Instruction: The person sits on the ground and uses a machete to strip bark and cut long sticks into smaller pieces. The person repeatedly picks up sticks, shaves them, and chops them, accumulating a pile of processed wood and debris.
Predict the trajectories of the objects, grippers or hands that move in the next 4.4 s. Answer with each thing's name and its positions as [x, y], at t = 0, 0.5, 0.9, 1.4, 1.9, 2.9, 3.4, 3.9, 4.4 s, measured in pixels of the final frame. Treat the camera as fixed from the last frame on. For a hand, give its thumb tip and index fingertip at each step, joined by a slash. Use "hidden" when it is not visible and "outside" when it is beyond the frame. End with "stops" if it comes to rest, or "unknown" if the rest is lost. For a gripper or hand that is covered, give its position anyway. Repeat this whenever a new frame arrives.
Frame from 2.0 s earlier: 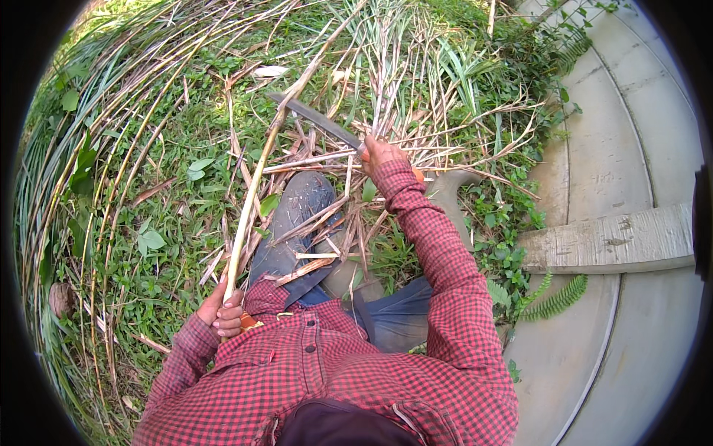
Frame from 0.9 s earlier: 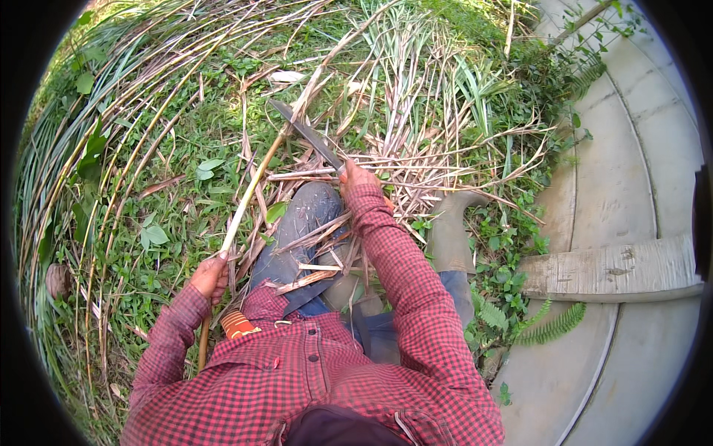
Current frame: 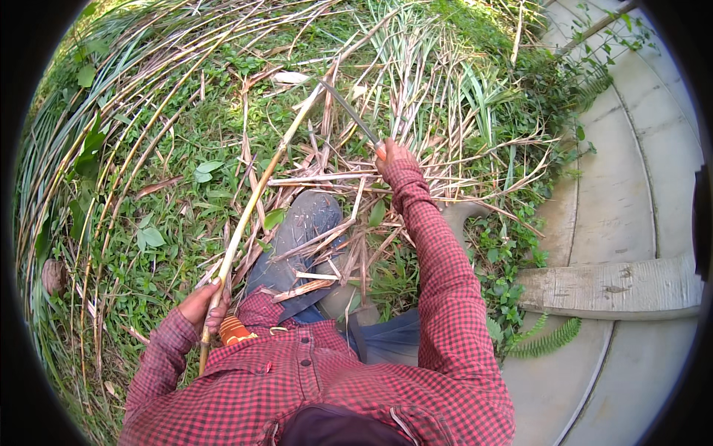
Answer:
machete with orange handle: [365, 129] [356, 105] [375, 135] [431, 229] [365, 225] [370, 122] [414, 129] [505, 398] [518, 395]
long yellowish cane stalk: [275, 159] [267, 152] [327, 131] [367, 164] [338, 203] [306, 158] [369, 156] [567, 288] [567, 276]
left hand: [218, 275]/[219, 299] [217, 270]/[209, 272] [260, 213]/[252, 213] [401, 134]/[398, 139] [410, 132]/[412, 139] [199, 271]/[202, 260] [282, 270]/[291, 218] [547, 335]/[558, 334] [572, 329]/[572, 317]
right hand: [379, 155]/[389, 148] [370, 127]/[377, 122] [398, 167]/[406, 158] [394, 262]/[404, 256] [318, 265]/[328, 254] [325, 140]/[342, 136] [372, 148]/[379, 149] [452, 393]/[473, 398] [459, 401]/[496, 416]

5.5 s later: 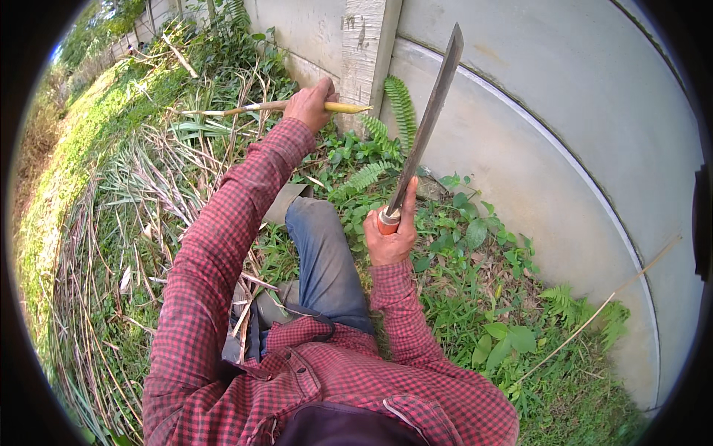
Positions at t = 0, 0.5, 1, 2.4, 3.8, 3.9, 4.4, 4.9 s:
machete with orange handle: [417, 151] [365, 196] [240, 231] [255, 258] [146, 315] [144, 305] [138, 258] [133, 277]
long yellowish cane stalk: [267, 106] [92, 161] [82, 345] [134, 305] [107, 356] [106, 354] [108, 370] [117, 372]
left hand: [335, 95]/[326, 92] [60, 148]/[72, 145] unknown
right hand: [375, 215]/[408, 175] [349, 244]/[366, 200] [270, 271]/[252, 234] [273, 289]/[259, 257] [176, 304]/[172, 292] [174, 300]/[171, 289] [164, 268]/[165, 259] [158, 271]/[158, 263]

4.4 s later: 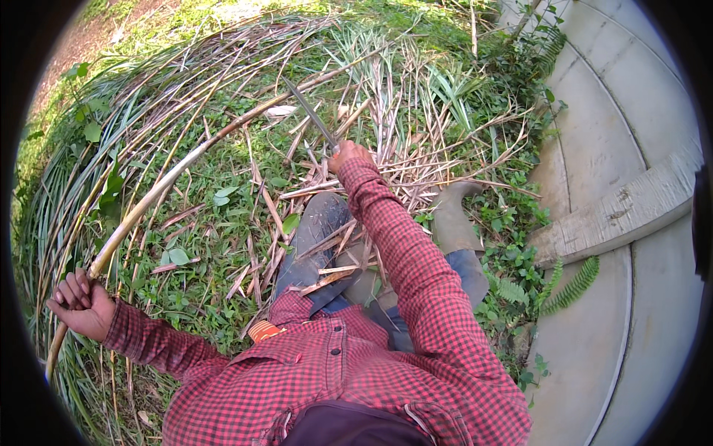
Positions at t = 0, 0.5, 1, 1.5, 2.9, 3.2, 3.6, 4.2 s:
machete with orange handle: [320, 126] [297, 131] [274, 141] [275, 140] [268, 157] [274, 147] [240, 178] [241, 205]
long yellowish cane stalk: [184, 164] [187, 170] [182, 168] [153, 158] [163, 177] [165, 175] [163, 186] [165, 184]
left hand: [47, 303]/[63, 301] [62, 338]/[67, 304] [73, 324]/[78, 298] [89, 332]/[85, 294] [96, 378]/[95, 337] [95, 370]/[95, 329] [102, 353]/[103, 310] [109, 330]/[108, 284]
right hand: [331, 161]/[338, 156] [323, 157]/[329, 150] [303, 164]/[308, 154] [304, 172]/[310, 163] [277, 169]/[279, 178] [272, 153]/[272, 162] [238, 189]/[241, 199] [247, 217]/[253, 226]

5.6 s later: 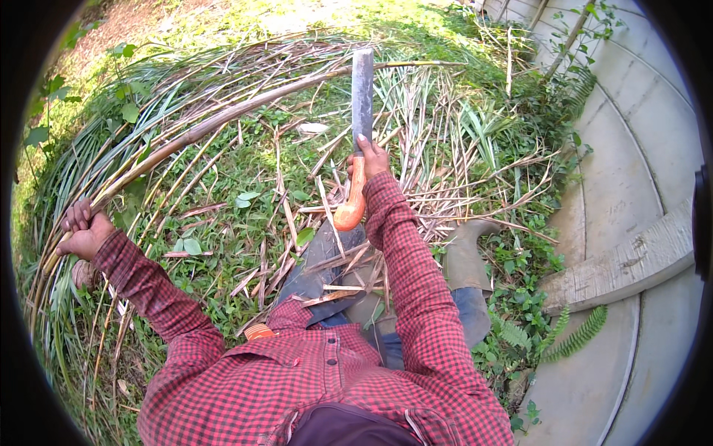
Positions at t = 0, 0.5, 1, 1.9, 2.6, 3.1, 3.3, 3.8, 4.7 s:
machete with orange handle: [361, 136] [348, 132] [327, 149] [284, 221] [340, 202] [364, 200] [390, 175] [361, 174] [376, 177]
long yellowish cane stalk: [206, 127] [216, 131] [225, 134] [232, 158] [246, 171] [261, 162] [246, 162] [234, 183] [245, 181]
left hand: [56, 256]/[69, 226] [64, 266]/[74, 237] [79, 265]/[92, 237] [105, 255]/[126, 226] [115, 248]/[140, 220] [105, 255]/[129, 224] [77, 271]/[93, 246] [52, 303]/[63, 285] [87, 269]/[96, 272]
right hand: [361, 135]/[356, 144] [348, 136]/[343, 144] [326, 154]/[320, 160] [298, 232]/[295, 231] [340, 208]/[334, 214] [365, 207]/[361, 210] [389, 175]/[385, 180] [356, 173]/[356, 179] [373, 174]/[374, 181]

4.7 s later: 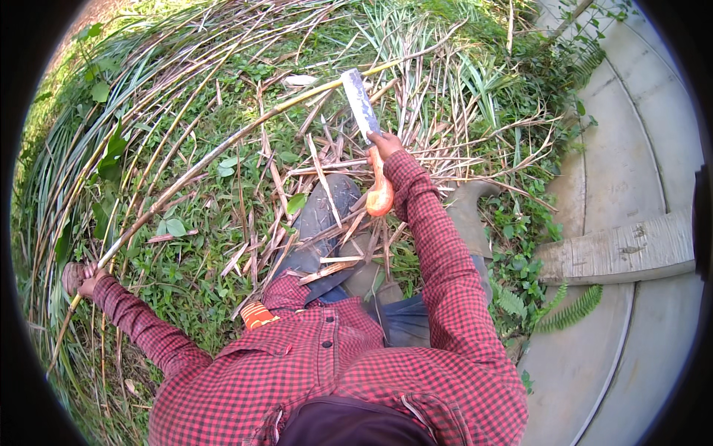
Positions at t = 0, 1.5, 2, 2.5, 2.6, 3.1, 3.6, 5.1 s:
machete with orange handle: [371, 134] [355, 148] [363, 218] [383, 229] [392, 220] [401, 161] [373, 152] [405, 242]
long yellowish cane stalk: [225, 145] [219, 155] [261, 149] [280, 133] [275, 132] [237, 140] [270, 171] [345, 135]
left hand: [74, 277]/[83, 279] [70, 320]/[74, 302] [228, 146]/[223, 135] [274, 141]/[262, 143] [262, 145]/[246, 148] [144, 229]/[137, 235] [172, 252]/[166, 256] [356, 136]/[347, 143]
right hand: [369, 132]/[369, 138] [351, 145]/[349, 151] [364, 223]/[360, 225] [381, 238]/[378, 239] [391, 230]/[387, 229] [398, 164]/[394, 165] [366, 155]/[367, 154] [400, 253]/[396, 254]

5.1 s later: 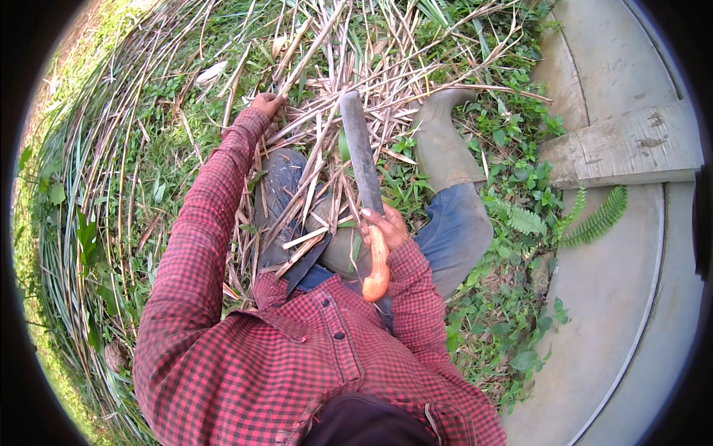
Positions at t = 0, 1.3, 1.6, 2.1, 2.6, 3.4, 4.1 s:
machete with orange handle: [370, 194] [370, 196] [367, 193] [378, 180] [362, 96] [353, 149] [340, 177]
long yellowish cane stalk: [273, 103] [278, 125] [285, 114] [287, 99] [287, 160] [312, 132] [332, 112]
dry brown strip of cane sheath: hidden [196, 114] [204, 146] stops
left hand: [287, 97]/[283, 107] [206, 146]/[192, 138] [265, 138]/[258, 131] [258, 154]/[251, 157] [244, 274]/[235, 276] [265, 254]/[255, 258] [285, 230]/[280, 226]
right hand: [367, 210]/[365, 211] [364, 209]/[362, 209] [364, 205]/[362, 204] [374, 195]/[369, 197] [352, 103]/[357, 106] [346, 161]/[350, 155] [335, 195]/[339, 190]

